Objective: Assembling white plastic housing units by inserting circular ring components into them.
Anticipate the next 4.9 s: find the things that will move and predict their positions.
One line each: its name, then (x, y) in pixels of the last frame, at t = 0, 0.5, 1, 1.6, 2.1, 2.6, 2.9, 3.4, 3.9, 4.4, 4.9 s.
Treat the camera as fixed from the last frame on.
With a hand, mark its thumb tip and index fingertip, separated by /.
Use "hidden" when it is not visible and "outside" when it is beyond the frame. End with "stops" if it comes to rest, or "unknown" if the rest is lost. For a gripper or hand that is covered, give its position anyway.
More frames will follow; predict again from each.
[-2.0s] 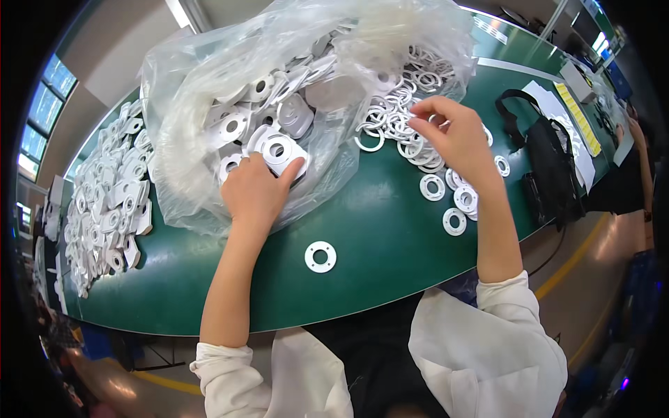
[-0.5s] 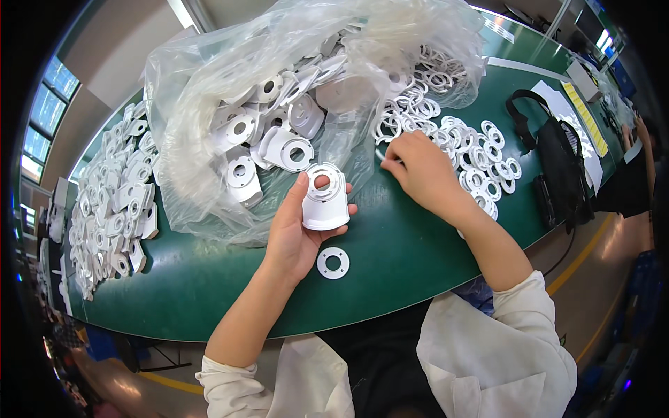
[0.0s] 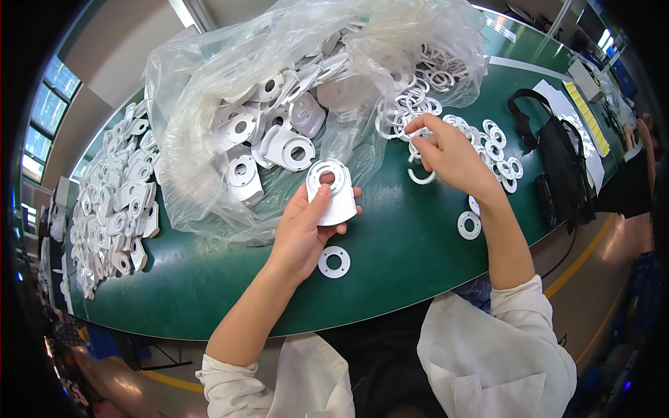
white plastic housing: (330, 193) (347, 196) (352, 200) (344, 206) (349, 214) (356, 229) (354, 205) (365, 208) (363, 217) (350, 187) (349, 198)
white plastic disc ring: (328, 178) (342, 181) (348, 185) (346, 190) (354, 201) (359, 215) (353, 189) (359, 204) (356, 213) (344, 176) (347, 182)
white plastic split ring: (416, 136) (363, 188) (350, 185) (346, 187) (354, 199) (359, 213) (353, 186) (359, 203) (356, 212) (343, 175) (346, 181)
left hand: (325, 183)/(338, 175) (352, 213)/(348, 174) (355, 213)/(354, 176) (349, 204)/(351, 177) (346, 203)/(346, 194) (343, 203)/(350, 205) (335, 191)/(342, 192) (342, 195)/(357, 201) (342, 201)/(332, 214) (353, 200)/(346, 182) (349, 212)/(342, 184)
right hand: (420, 138)/(413, 130) (369, 168)/(360, 166) (361, 173)/(364, 173) (359, 173)/(360, 165) (362, 189)/(354, 186) (359, 194)/(363, 193) (362, 166)/(357, 175) (361, 179)/(356, 182) (357, 190)/(357, 190) (361, 168)/(360, 163) (358, 193)/(356, 172)

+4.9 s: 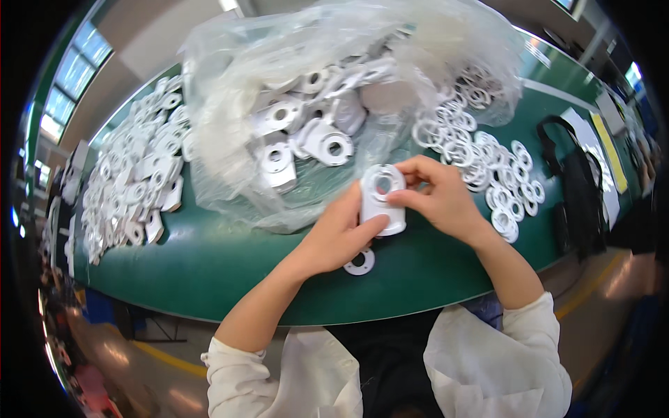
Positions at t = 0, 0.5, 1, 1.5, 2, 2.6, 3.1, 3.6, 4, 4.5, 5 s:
white plastic housing: (383, 200) (154, 146) hidden hidden hidden hidden hidden hidden hidden hidden hidden
white plastic housing: (327, 144) (327, 144) (327, 144) (325, 148) (325, 177) (379, 202) (353, 191) (362, 188) (367, 190) (376, 197) (390, 218)
white plastic disc ring: hidden hidden hidden hidden hidden (404, 161) (350, 176) (360, 173) (365, 175) (376, 181) (393, 203)
white plastic split ring: hidden hidden hidden hidden hidden hidden hidden (474, 117) (470, 108) (454, 123) (394, 204)
left hand: (381, 213)/(378, 186) (140, 132)/(148, 136) (248, 137)/(239, 104) (327, 158)/(325, 121) (306, 149)/(329, 158) (340, 163)/(393, 177) (348, 176)/(360, 170) (358, 176)/(368, 168) (366, 183)/(374, 170) (380, 214)/(382, 177) (388, 231)/(400, 196)
right hand: (392, 196)/(393, 176) (400, 187)/(395, 180) (409, 183)/(406, 173) (504, 144)/(505, 134) (499, 139)/(497, 130) (427, 174)/(421, 167) (443, 161)/(442, 141) (488, 118)/(486, 107) (477, 120)/(477, 110) (455, 127)/(445, 118) (396, 196)/(379, 186)

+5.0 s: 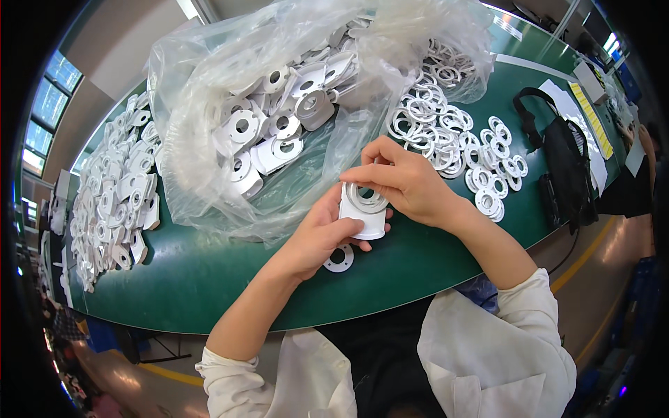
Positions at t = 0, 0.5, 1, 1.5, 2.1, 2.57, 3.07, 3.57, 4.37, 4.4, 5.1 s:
white plastic housing: (364, 209) (364, 215) (357, 207) (360, 226) (367, 203) (361, 195) (365, 189) (350, 202) hidden hidden hidden
white plastic housing: (277, 154) (277, 154) (277, 154) (277, 154) (277, 154) (277, 154) (277, 154) (277, 154) (277, 154) (277, 154) (330, 177)
white plastic disc ring: (365, 193) (366, 198) (365, 199) (365, 211) (361, 201) (352, 188) (365, 181) (348, 187) hidden hidden hidden
white plastic split ring: (366, 194) (366, 197) (365, 198) (365, 210) (361, 199) (352, 187) (365, 180) (348, 185) hidden hidden hidden
white plastic disc ring: (475, 221) (475, 221) (475, 221) (475, 221) (475, 221) (475, 221) (475, 221) (470, 218) (463, 213) (459, 213) (346, 177)
left hand: (362, 223)/(373, 185) (366, 217)/(375, 187) (363, 209)/(364, 193) (350, 201)/(344, 208) (353, 192)/(354, 200) (340, 177)/(336, 175) (367, 214)/(348, 188) (350, 223)/(355, 189) (235, 146)/(225, 131) (268, 150)/(264, 134) (329, 178)/(331, 172)
right hand: (368, 185)/(348, 178) (372, 191)/(345, 185) (369, 183)/(358, 180) (361, 197)/(366, 198) (367, 187)/(356, 181) (364, 172)/(356, 168) (358, 182)/(375, 166) (370, 171)/(375, 172) (467, 230)/(463, 202) (463, 226)/(460, 199) (351, 197)/(352, 164)

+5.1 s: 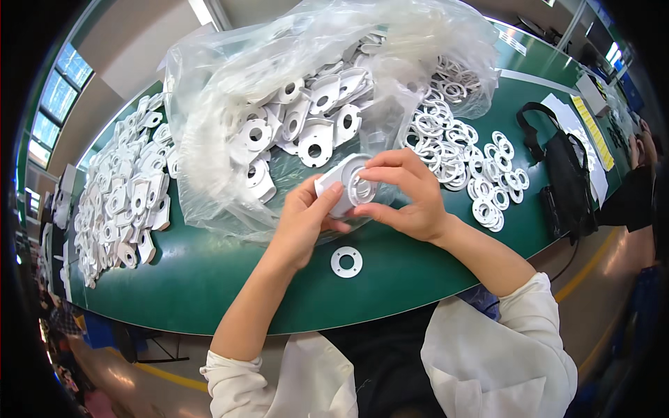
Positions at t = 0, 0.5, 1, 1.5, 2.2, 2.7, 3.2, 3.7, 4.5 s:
white plastic housing: (344, 186) (354, 202) (334, 191) (353, 193) (358, 199) (368, 216) (367, 238) (380, 206) (374, 196)
white plastic disc ring: (361, 186) (353, 190) (335, 176) (354, 178) (358, 184) (376, 206) (373, 223) (373, 203) (372, 184)
white plastic split ring: hidden hidden (428, 163) (470, 87) (358, 184) (375, 206) (372, 223) (371, 203) (371, 184)
left hand: (341, 187)/(343, 181) (354, 210)/(360, 189) (326, 177)/(340, 177) (352, 200)/(358, 177) (355, 205)/(363, 182) (372, 222)/(377, 194) (359, 212)/(352, 219) (359, 200)/(364, 200) (380, 219)/(363, 193)
right hand: (363, 206)/(365, 174) (366, 202)/(350, 185) (428, 177)/(428, 164) (490, 97)/(477, 91) (388, 206)/(375, 199) (382, 192)/(372, 184) (373, 207)/(375, 202) (379, 182)/(367, 181) (380, 173)/(385, 178)

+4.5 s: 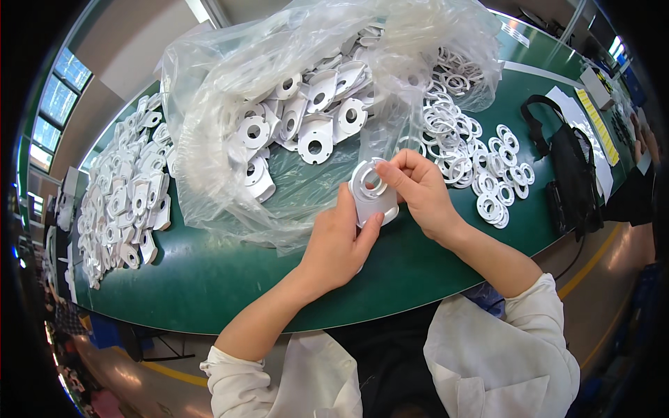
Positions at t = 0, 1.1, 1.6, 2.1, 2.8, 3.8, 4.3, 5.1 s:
white plastic housing: (252, 135) (252, 135) (247, 131) (366, 210) (352, 202) (370, 205) (376, 212) (350, 185)
white plastic disc ring: hidden (349, 260) (352, 261) (364, 194) (351, 186) (369, 187) (376, 196) (348, 170)
white plastic split ring: hidden hidden hidden hidden (468, 102) (381, 165) (367, 180) (415, 187)
left hand: (381, 216)/(363, 189) (213, 139)/(201, 121) (253, 150)/(245, 138) (344, 193)/(365, 191) (344, 189)/(353, 180) (373, 221)/(368, 175) (379, 227)/(378, 184) (349, 206)/(345, 162)
right hand: (380, 169)/(385, 174) (363, 268)/(354, 252) (366, 270)/(352, 258) (371, 215)/(370, 194) (470, 106)/(470, 114) (375, 201)/(375, 174) (387, 211)/(369, 191) (414, 196)/(415, 184)

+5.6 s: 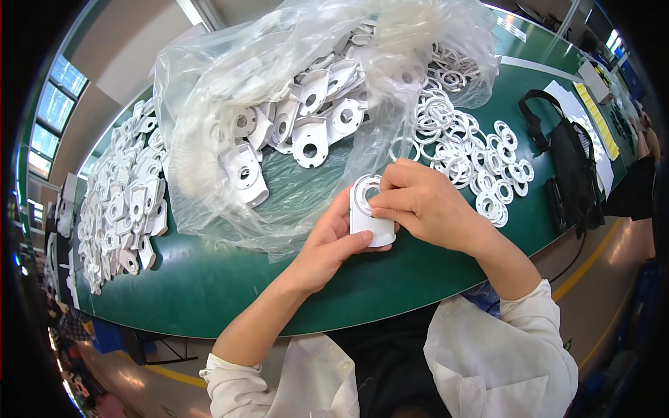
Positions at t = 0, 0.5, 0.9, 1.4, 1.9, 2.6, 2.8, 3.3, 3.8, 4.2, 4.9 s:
white plastic housing: (371, 211) (357, 225) (347, 221) (349, 231) (323, 228) (378, 219) (370, 224) (362, 217) (355, 214) (348, 215) (359, 211)
white plastic disc ring: (371, 195) (399, 140) (203, 155) hidden hidden hidden hidden hidden hidden hidden hidden
white plastic disc ring: hidden hidden hidden hidden hidden (440, 145) (452, 120) (434, 106) (380, 188) (346, 200) (359, 197)
tangled white split rings: hidden hidden hidden hidden hidden hidden (434, 121) (427, 133) (398, 222) (390, 191) (416, 148)
left hand: (371, 234)/(371, 185) (347, 243)/(364, 197) (334, 225)/(358, 203) (338, 233)/(359, 216) (323, 243)/(339, 205) (355, 190)/(395, 199) (347, 196)/(386, 201) (335, 195)/(375, 193) (331, 189)/(370, 191) (343, 197)/(360, 191) (368, 228)/(364, 188)
right hand: (379, 211)/(381, 206) (410, 151)/(404, 153) (198, 160)/(193, 144) (141, 29)/(150, 28) (362, 132)/(351, 109) (458, 151)/(455, 138) (464, 128)/(462, 118) (451, 108)/(443, 90) (393, 179)/(379, 153) (390, 165)/(387, 154) (415, 140)/(409, 129)

